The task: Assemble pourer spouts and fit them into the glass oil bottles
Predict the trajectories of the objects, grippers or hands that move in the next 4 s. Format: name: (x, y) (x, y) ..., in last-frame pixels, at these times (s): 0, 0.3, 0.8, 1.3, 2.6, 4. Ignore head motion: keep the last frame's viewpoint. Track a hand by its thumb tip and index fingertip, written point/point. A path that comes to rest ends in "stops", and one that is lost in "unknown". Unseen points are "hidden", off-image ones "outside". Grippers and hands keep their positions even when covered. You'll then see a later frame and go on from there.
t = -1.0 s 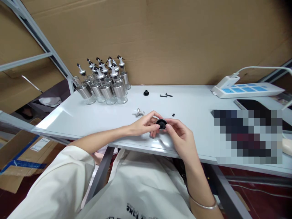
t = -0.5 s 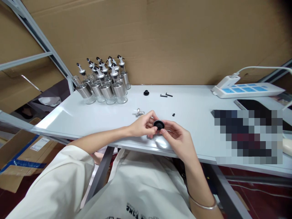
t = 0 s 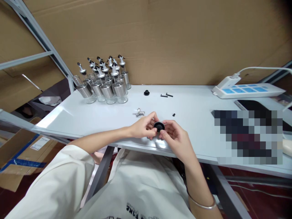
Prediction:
left hand: (159, 134)/(156, 124) (160, 134)/(156, 125) (163, 130)/(157, 124) (163, 131)/(158, 124) (159, 135)/(156, 126) (161, 132)/(164, 121)
right hand: (160, 130)/(160, 126) (160, 131)/(161, 127) (161, 130)/(160, 126) (161, 131)/(161, 129) (159, 132)/(159, 130) (162, 130)/(167, 124)

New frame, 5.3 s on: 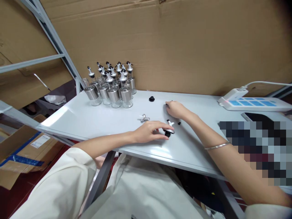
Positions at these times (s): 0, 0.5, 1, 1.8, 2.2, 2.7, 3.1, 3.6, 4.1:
silver pourer spout with black stopper: (169, 129) (168, 128) (168, 127) (171, 139) (171, 140) (171, 140) (171, 130) (171, 134) (168, 125)
black spout lever: (166, 104) (169, 117) (173, 138) (181, 135) (177, 133) (178, 132) (176, 123) (175, 127) (173, 118)
left hand: (168, 139)/(174, 131) (168, 138)/(174, 129) (168, 136)/(174, 129) (166, 149)/(176, 126) (166, 149)/(178, 128) (166, 148)/(177, 129) (167, 141)/(174, 119) (166, 144)/(174, 123) (167, 136)/(168, 113)
right hand: (169, 108)/(165, 109) (172, 126)/(170, 131) (175, 132)/(176, 135) (182, 132)/(180, 131) (178, 133)/(175, 132) (177, 134)/(176, 131) (169, 137)/(172, 124) (172, 139)/(171, 130) (172, 137)/(176, 123)

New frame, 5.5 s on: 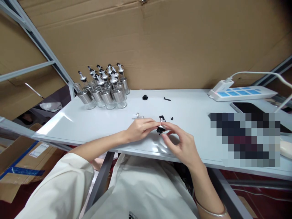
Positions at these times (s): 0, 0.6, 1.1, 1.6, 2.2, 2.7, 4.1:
silver pourer spout with black stopper: (161, 126) (164, 125) (165, 125) (169, 124) (174, 122) (183, 108) (169, 104)
black spout lever: (162, 118) (162, 122) (163, 121) (167, 120) (176, 115) (193, 99) (175, 92)
glass oil bottle with steel sleeve: (98, 97) (98, 97) (98, 97) (76, 77) (156, 122) (158, 124) (160, 127)
left hand: (156, 129)/(163, 126) (144, 118)/(152, 116) (95, 83)/(89, 77) (85, 68)/(72, 62) (166, 114)/(162, 108) (168, 117)/(164, 107) (170, 97)/(177, 114)
right hand: (164, 133)/(161, 126) (168, 133)/(161, 132) (169, 133)/(162, 131) (171, 131)/(165, 131) (174, 129)/(170, 125) (175, 123)/(179, 106) (163, 118)/(164, 105)

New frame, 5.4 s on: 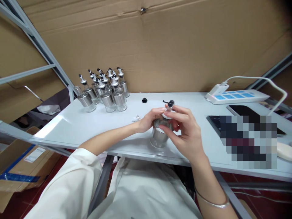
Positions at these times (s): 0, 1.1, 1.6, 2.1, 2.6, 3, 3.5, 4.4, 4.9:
silver pourer spout with black stopper: (168, 113) (166, 116) (113, 112) (102, 99) (95, 90) (90, 84) stops
black spout lever: (171, 103) (168, 107) (111, 105) (100, 93) (93, 84) (89, 80) stops
glass oil bottle with steel sleeve: (160, 134) (159, 135) (119, 131) (109, 117) (102, 107) (97, 101) stops
silver pourer spout: (137, 120) (137, 120) (137, 120) (137, 120) (137, 120) (137, 120) (139, 119) (146, 123) (158, 129)
left hand: (168, 106)/(171, 126) (165, 110)/(166, 124) (112, 108)/(122, 123) unknown
right hand: (162, 125)/(163, 115) (164, 125)/(160, 117) (160, 140)/(164, 124) (159, 138)/(162, 125) (158, 139)/(156, 129) (157, 139)/(154, 131) (163, 137)/(159, 137) (159, 134)/(160, 135) (162, 133)/(161, 134)

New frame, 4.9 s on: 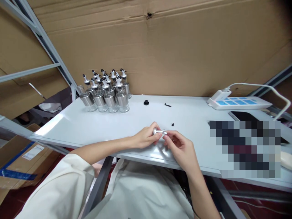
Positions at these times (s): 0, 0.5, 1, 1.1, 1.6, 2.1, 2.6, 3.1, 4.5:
silver pourer spout: (159, 132) (160, 136) (159, 140) (159, 141) (158, 143) (157, 137) (158, 137) (159, 138) (159, 133)
small black spout tip cap: (172, 125) (172, 125) (172, 125) (172, 125) (172, 125) (173, 124) (169, 130) (168, 133) (165, 128)
left hand: (165, 135)/(158, 135) (159, 149)/(162, 131) (159, 153)/(167, 132) (158, 155)/(167, 135) (159, 156)/(160, 141) (159, 153)/(156, 134) (159, 151)/(159, 133) (160, 151)/(164, 132) (160, 146)/(162, 128)
right hand: (164, 136)/(162, 136) (166, 134)/(164, 139) (164, 135)/(161, 140) (164, 136)/(160, 140) (162, 137)/(158, 141) (166, 132)/(168, 124) (170, 132)/(170, 131) (168, 134)/(166, 131) (160, 139)/(165, 129)

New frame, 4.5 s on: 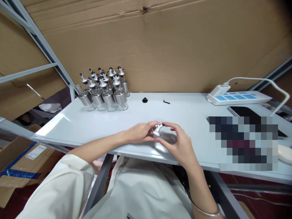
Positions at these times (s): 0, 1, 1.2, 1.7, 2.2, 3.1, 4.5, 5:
silver pourer spout: (157, 130) (159, 132) (158, 129) (158, 130) (160, 129) (163, 130) (165, 133) (164, 134)
small black spout tip cap: (163, 125) (164, 126) (162, 122) (163, 123) (165, 122) (169, 125) (173, 139) (170, 138)
black rubber stopper: (145, 100) (145, 100) (145, 100) (145, 100) (145, 100) (145, 100) (154, 129) (157, 132)
left hand: (158, 143)/(160, 125) (160, 143)/(163, 128) (160, 141)/(161, 123) (159, 140)/(161, 122) (158, 138)/(157, 130) (142, 101)/(145, 95) (152, 132)/(155, 126) (156, 137)/(158, 131)
right hand: (158, 136)/(163, 126) (166, 136)/(163, 128) (165, 134)/(164, 129) (165, 134)/(162, 134) (163, 135)/(161, 131) (164, 135)/(169, 133) (163, 139)/(171, 137) (161, 139)/(168, 139)

